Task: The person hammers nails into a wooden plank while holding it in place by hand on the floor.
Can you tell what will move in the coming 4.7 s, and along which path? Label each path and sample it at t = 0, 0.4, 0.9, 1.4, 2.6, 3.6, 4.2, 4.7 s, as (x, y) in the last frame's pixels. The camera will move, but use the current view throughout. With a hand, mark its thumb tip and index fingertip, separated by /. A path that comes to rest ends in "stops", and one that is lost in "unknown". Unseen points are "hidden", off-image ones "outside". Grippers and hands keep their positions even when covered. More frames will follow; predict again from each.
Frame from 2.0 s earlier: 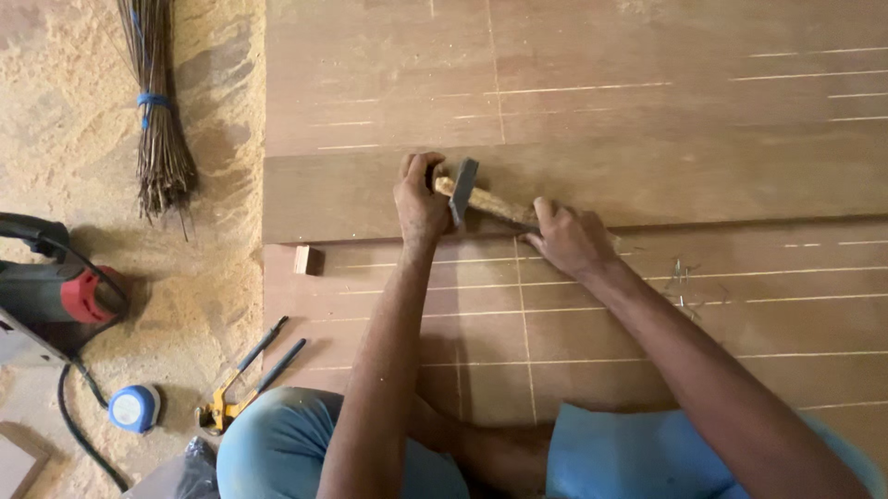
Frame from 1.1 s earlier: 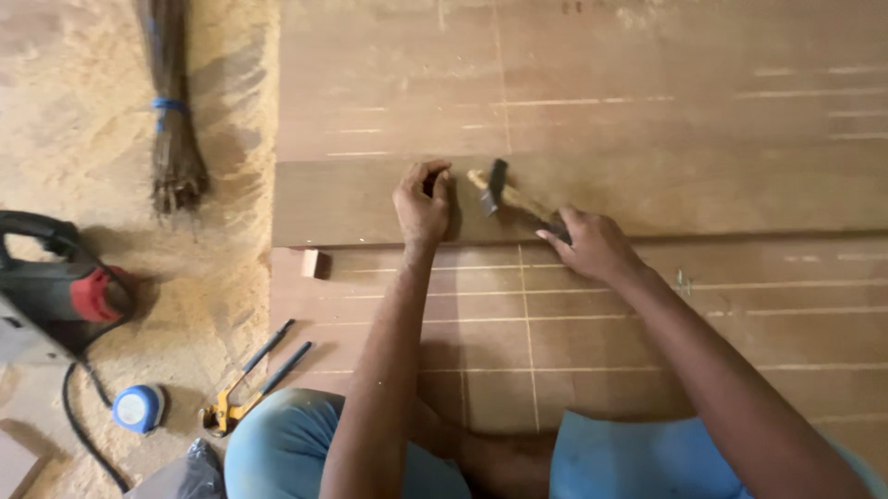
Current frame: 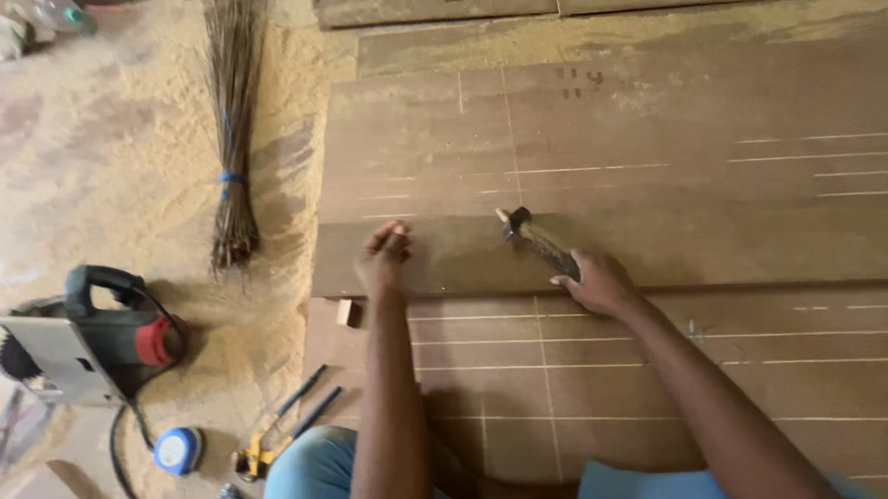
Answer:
left hand: (401, 230)/(397, 225) (433, 241)/(433, 237) (493, 241)/(493, 238) (459, 247)/(458, 241) (446, 259)/(448, 259) (477, 269)/(476, 262) (490, 271)/(492, 263) (493, 275)/(494, 263)

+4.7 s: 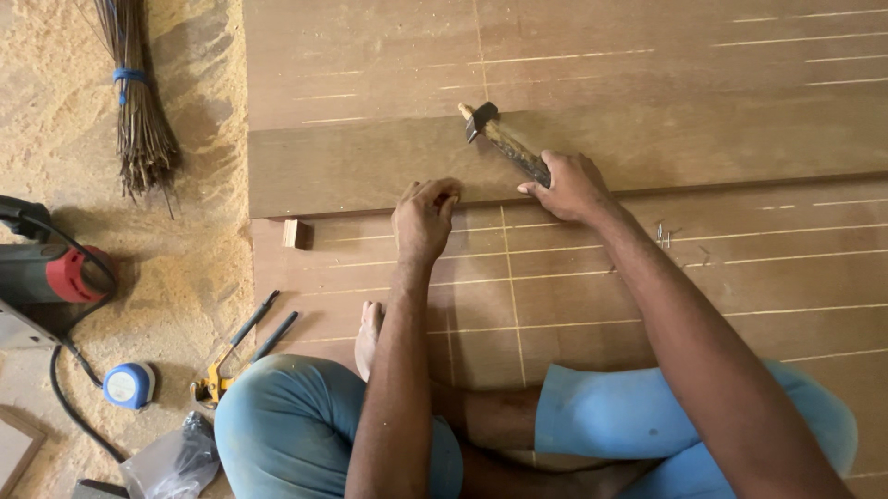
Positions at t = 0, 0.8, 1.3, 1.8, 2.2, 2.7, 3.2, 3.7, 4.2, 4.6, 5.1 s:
wooden-handled hammer: (513, 148) (543, 216) (527, 215) (503, 226) (503, 225) (505, 222) (533, 206) (553, 188) (546, 196) (537, 245) (547, 237)
left hand: (454, 198)/(455, 184) (453, 200)/(444, 171) (454, 198)/(444, 170) (454, 202)/(441, 170) (454, 202)/(440, 172) (454, 203)/(442, 172) (451, 210)/(445, 173) (446, 210)/(440, 166) (441, 210)/(440, 169) (426, 198)/(440, 167) (443, 212)/(439, 172)
right hand: (519, 189)/(547, 179) (542, 247)/(547, 234) (541, 263)/(541, 196) (526, 275)/(508, 225) (528, 273)/(511, 223) (531, 273)/(512, 220) (546, 253)/(539, 196) (560, 240)/(565, 177) (573, 240)/(551, 196) (566, 251)/(518, 258) (574, 242)/(528, 248)

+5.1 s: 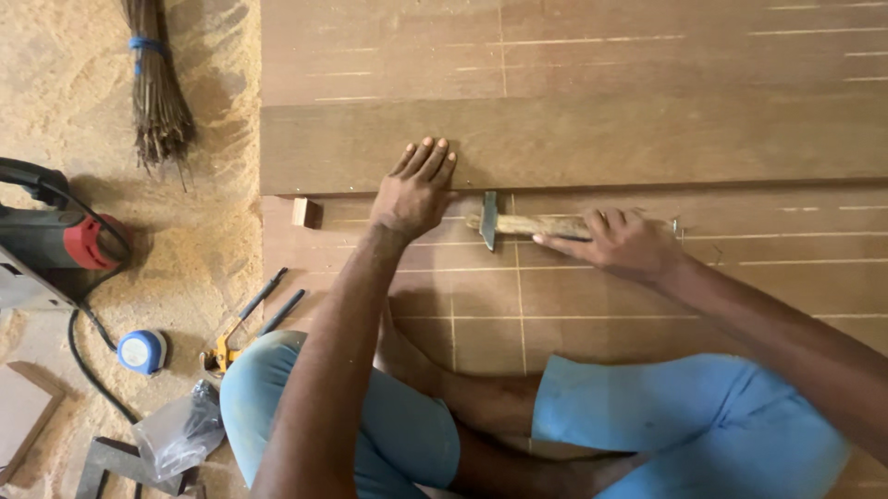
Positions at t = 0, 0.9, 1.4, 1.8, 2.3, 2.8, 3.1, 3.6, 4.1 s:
wooden-handled hammer: (558, 227) (591, 209) (597, 201) (621, 150) (528, 223) (525, 216) (525, 211) (555, 217) (572, 230)
left hand: (453, 197)/(451, 156) (457, 191)/(451, 152) (454, 185)/(447, 141) (442, 172)/(438, 136) (433, 184)/(454, 127) (424, 180)/(455, 135) (420, 186)/(458, 136) (449, 192)/(455, 136) (462, 176)/(453, 141)
right hand: (585, 233)/(537, 237) (639, 232)/(587, 221) (634, 223)/(593, 210) (651, 185)/(620, 157) (554, 221)/(509, 232) (549, 220)/(503, 227) (551, 214)/(507, 222) (593, 215)/(537, 227) (619, 243)/(559, 239)

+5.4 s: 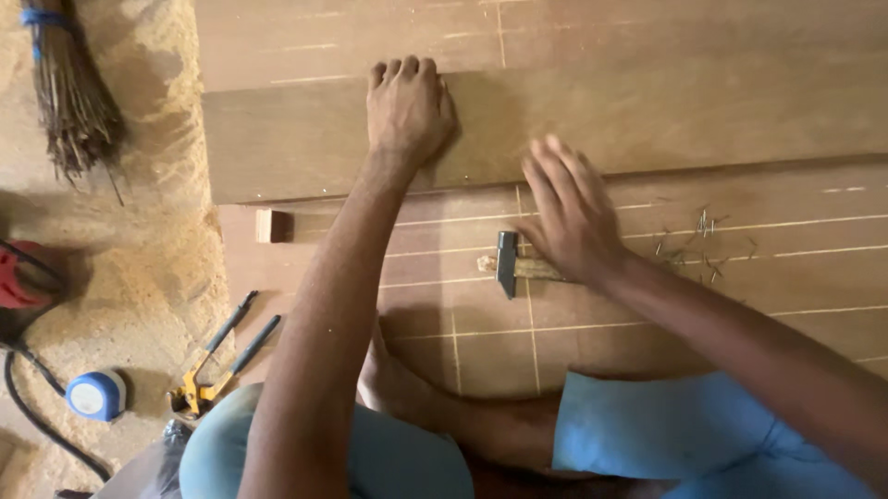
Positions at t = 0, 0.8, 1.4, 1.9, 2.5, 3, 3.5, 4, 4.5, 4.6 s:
left hand: (442, 84)/(432, 78) (449, 79)/(443, 78) (451, 89)/(442, 82) (450, 91)/(441, 65) (464, 194)/(460, 122) (458, 195)/(454, 124) (453, 191)/(452, 130) (457, 192)/(453, 128) (454, 193)/(454, 138) (456, 193)/(453, 141)
right hand: (508, 225)/(533, 160) (472, 183)/(491, 130) (474, 186)/(490, 132) (475, 184)/(492, 134) (477, 184)/(491, 137) (483, 183)/(490, 140) (487, 182)/(491, 138) (487, 182)/(489, 138) (489, 186)/(491, 145) (490, 196)/(494, 153)

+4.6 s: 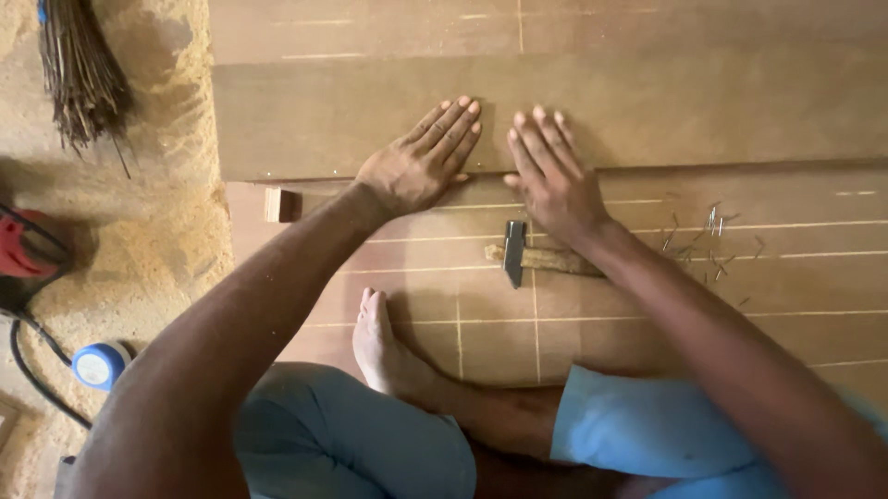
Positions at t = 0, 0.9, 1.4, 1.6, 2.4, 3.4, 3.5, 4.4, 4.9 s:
wooden-handled hammer: (573, 263) (580, 267) (732, 183) (568, 229) (538, 210) (530, 219) (579, 232) (529, 226) (532, 207)
left hand: (473, 175)/(474, 120) (464, 178)/(450, 101) (466, 182)/(453, 108) (466, 180)/(447, 97) (465, 180)/(441, 98) (472, 182)/(447, 99) (471, 181)/(450, 100) (464, 183)/(441, 105) (467, 183)/(441, 108)
right hand: (507, 179)/(515, 135) (591, 284)/(581, 269) (681, 281)/(681, 207) (571, 280)/(572, 251) (561, 266)/(549, 216) (542, 282)/(554, 235) (555, 289)/(585, 247) (538, 278)/(544, 229) (549, 269)/(549, 216)

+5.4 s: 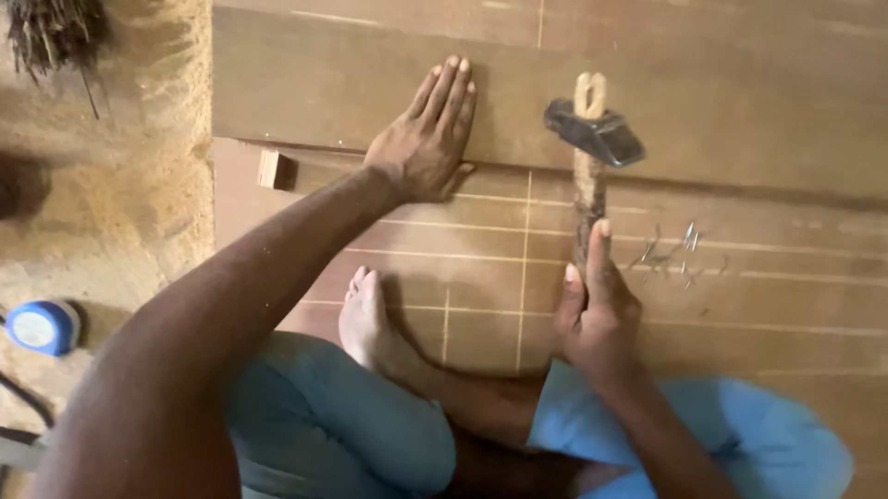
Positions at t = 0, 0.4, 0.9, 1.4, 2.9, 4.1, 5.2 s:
wooden-handled hammer: (590, 201) (583, 207) (555, 204) (530, 217) (678, 214) (791, 194) outside
left hand: (470, 166)/(462, 87) (482, 161)/(463, 82) (472, 161)/(467, 86) (459, 159)/(460, 64) (483, 154)/(475, 73) (509, 12)/(475, 36) (668, 268)/(671, 254)
right hand: (570, 273)/(596, 226) (573, 270)/(597, 222) (550, 265)/(565, 217) (542, 273)/(559, 225) (657, 269)/(700, 211) (738, 247)/(809, 196) (847, 259)/outside

